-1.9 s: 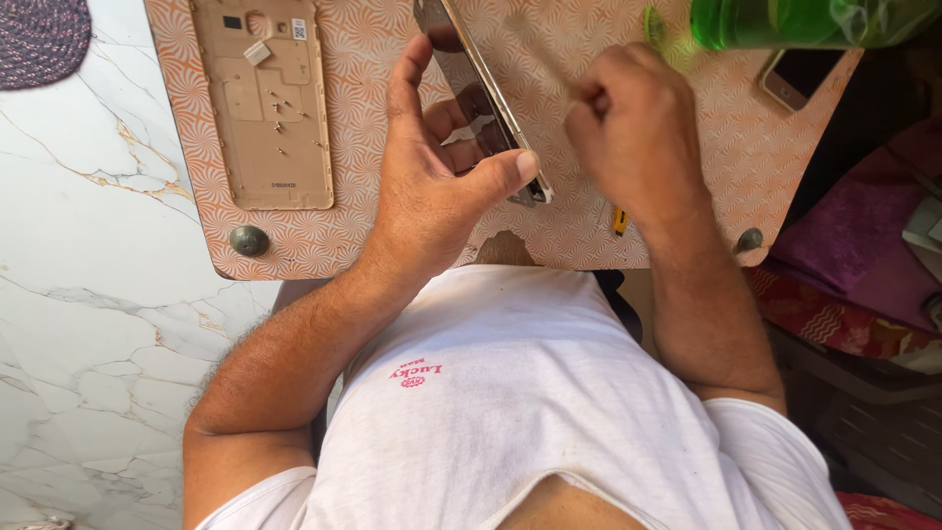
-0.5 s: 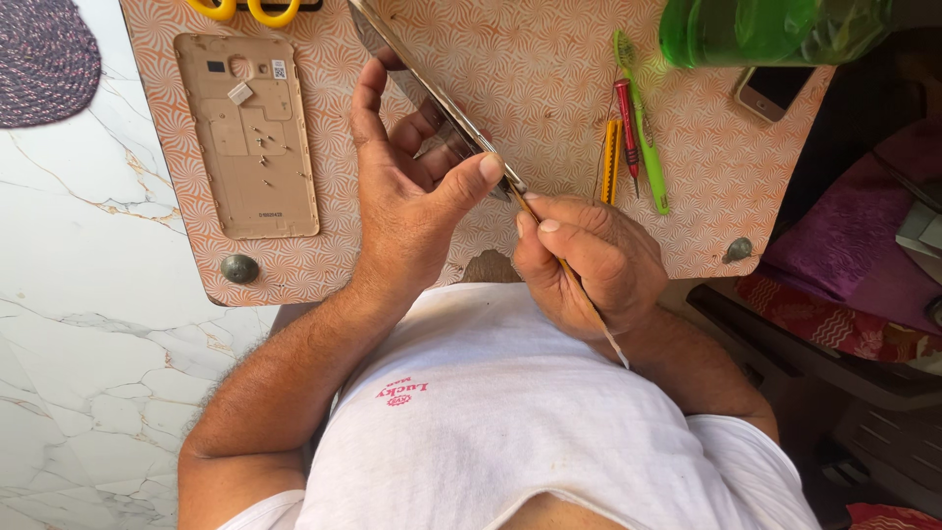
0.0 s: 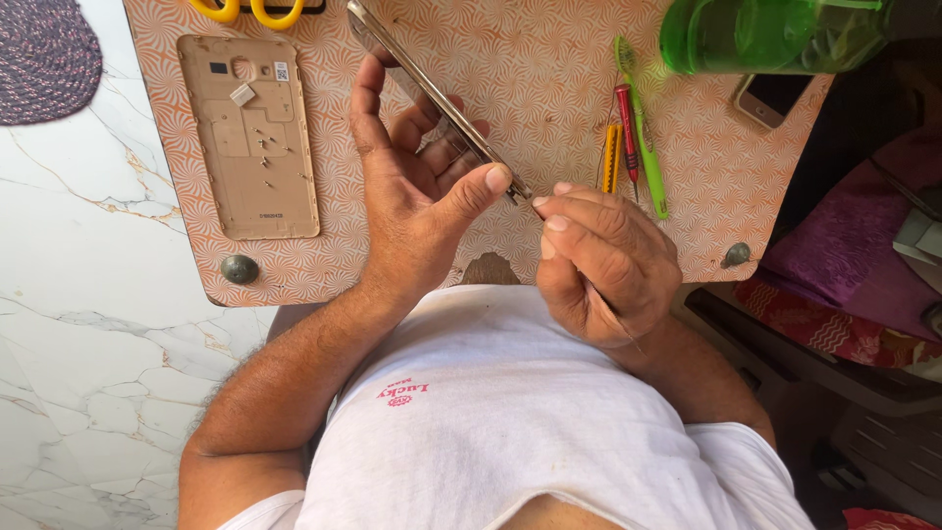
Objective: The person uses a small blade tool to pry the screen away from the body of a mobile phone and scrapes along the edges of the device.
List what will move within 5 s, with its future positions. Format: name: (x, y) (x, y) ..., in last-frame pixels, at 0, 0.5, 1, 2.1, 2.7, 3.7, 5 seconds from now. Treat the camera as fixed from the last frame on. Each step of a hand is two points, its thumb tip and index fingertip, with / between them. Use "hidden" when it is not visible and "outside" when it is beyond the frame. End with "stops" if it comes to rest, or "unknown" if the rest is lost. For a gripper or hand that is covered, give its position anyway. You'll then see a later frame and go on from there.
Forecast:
gold smartphone with black screen: (437, 103) (429, 100) (422, 116) (420, 118) (414, 118) (419, 119) (421, 121)
thin yellow blade tool: (583, 277) (575, 272) (570, 265) (566, 255) (552, 258) (538, 254) (530, 252)
left hand: (499, 179)/(372, 67) (466, 160)/(363, 67) (454, 135)/(402, 80) (449, 135)/(406, 84) (445, 134)/(405, 86) (449, 136)/(407, 89) (455, 138)/(409, 84)
right hand: (546, 234)/(556, 222) (538, 243)/(545, 230) (539, 230)/(552, 222) (531, 233)/(545, 226) (518, 225)/(532, 237) (515, 218)/(520, 217) (504, 217)/(508, 226)

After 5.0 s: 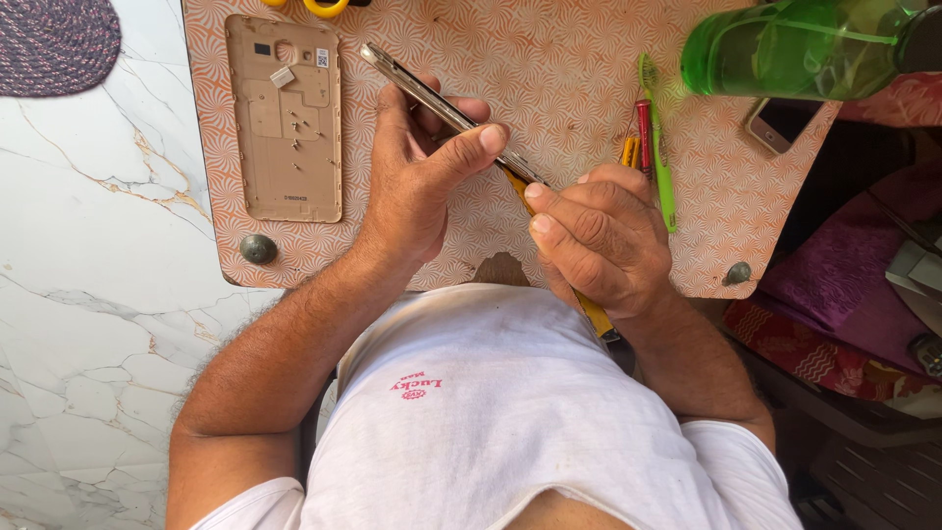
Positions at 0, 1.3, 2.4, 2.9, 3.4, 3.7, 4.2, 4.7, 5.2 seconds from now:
thin yellow blade tool: (559, 253) (580, 252) (581, 232) (564, 245) (563, 243) (564, 237) (560, 238) (574, 235) (561, 234)
left hand: (488, 136)/(440, 80) (445, 91)/(399, 52) (461, 101)/(411, 61) (460, 101)/(414, 70) (461, 108)/(413, 79) (471, 141)/(413, 56) (473, 137)/(411, 50) (474, 132)/(415, 60) (470, 127)/(413, 58)
right hand: (533, 217)/(542, 226) (532, 212)/(551, 213) (539, 194)/(554, 195) (532, 205)/(537, 209) (533, 206)/(538, 211) (531, 200)/(540, 203) (526, 203)/(533, 206) (530, 189)/(540, 194) (520, 187)/(529, 190)

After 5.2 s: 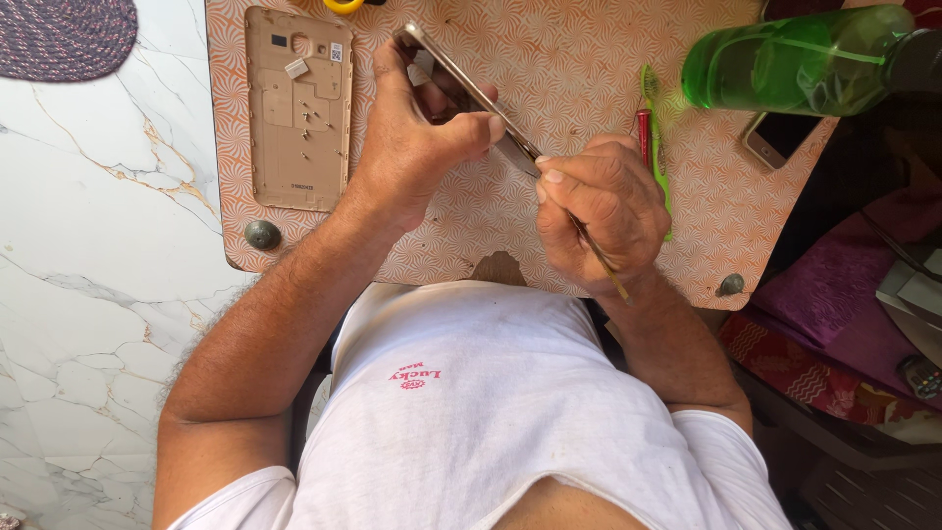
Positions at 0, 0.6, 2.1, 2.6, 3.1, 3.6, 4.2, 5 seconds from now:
gold smartphone with black screen: (473, 100) (470, 102) (469, 99) (471, 103) (472, 105) (479, 96) (474, 86) (484, 85)
thin yellow blade tool: (577, 225) (575, 227) (576, 218) (574, 226) (577, 226) (589, 212) (607, 205) (602, 208)
left hand: (491, 119)/(437, 49) (469, 78)/(436, 59) (486, 92)/(438, 59) (490, 96)/(440, 65) (487, 98)/(439, 72) (507, 138)/(442, 41) (550, 181)/(393, 21) (537, 178)/(407, 10)
right hand: (539, 178)/(550, 180) (536, 184)/(547, 185) (537, 171)/(547, 172) (532, 180)/(543, 188) (533, 183)/(545, 186) (544, 171)/(557, 173) (556, 160)/(568, 161) (559, 169)/(575, 158)

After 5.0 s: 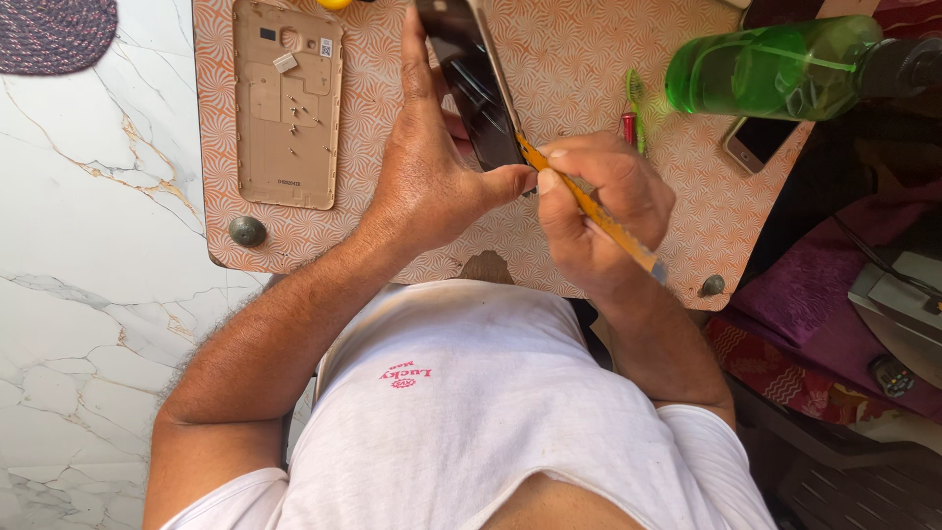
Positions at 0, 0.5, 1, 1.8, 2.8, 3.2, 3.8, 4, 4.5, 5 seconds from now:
gold smartphone with black screen: (474, 85) (482, 86) (481, 95) (478, 95) (470, 99) (471, 97) (475, 101) (484, 100) (487, 105) (492, 108)
thin yellow blade tool: (590, 206) (562, 228) (562, 220) (563, 216) (562, 227) (554, 226) (553, 234) (553, 236) (560, 237) (567, 244)
left hand: (525, 178)/(399, 9) (530, 170)/outside (533, 177)/(402, 4) (530, 172)/(396, 5) (522, 175)/(392, 5) (527, 172)/outside (523, 176)/outside (520, 175)/outside (534, 175)/(418, 3) (544, 184)/(425, 11)
right hand: (548, 168)/(564, 157) (538, 172)/(546, 159) (537, 165)/(541, 151) (536, 167)/(536, 154) (525, 180)/(524, 168) (528, 170)/(531, 159) (530, 175)/(529, 170) (536, 180)/(535, 170) (544, 181)/(548, 171) (541, 185)/(547, 174)

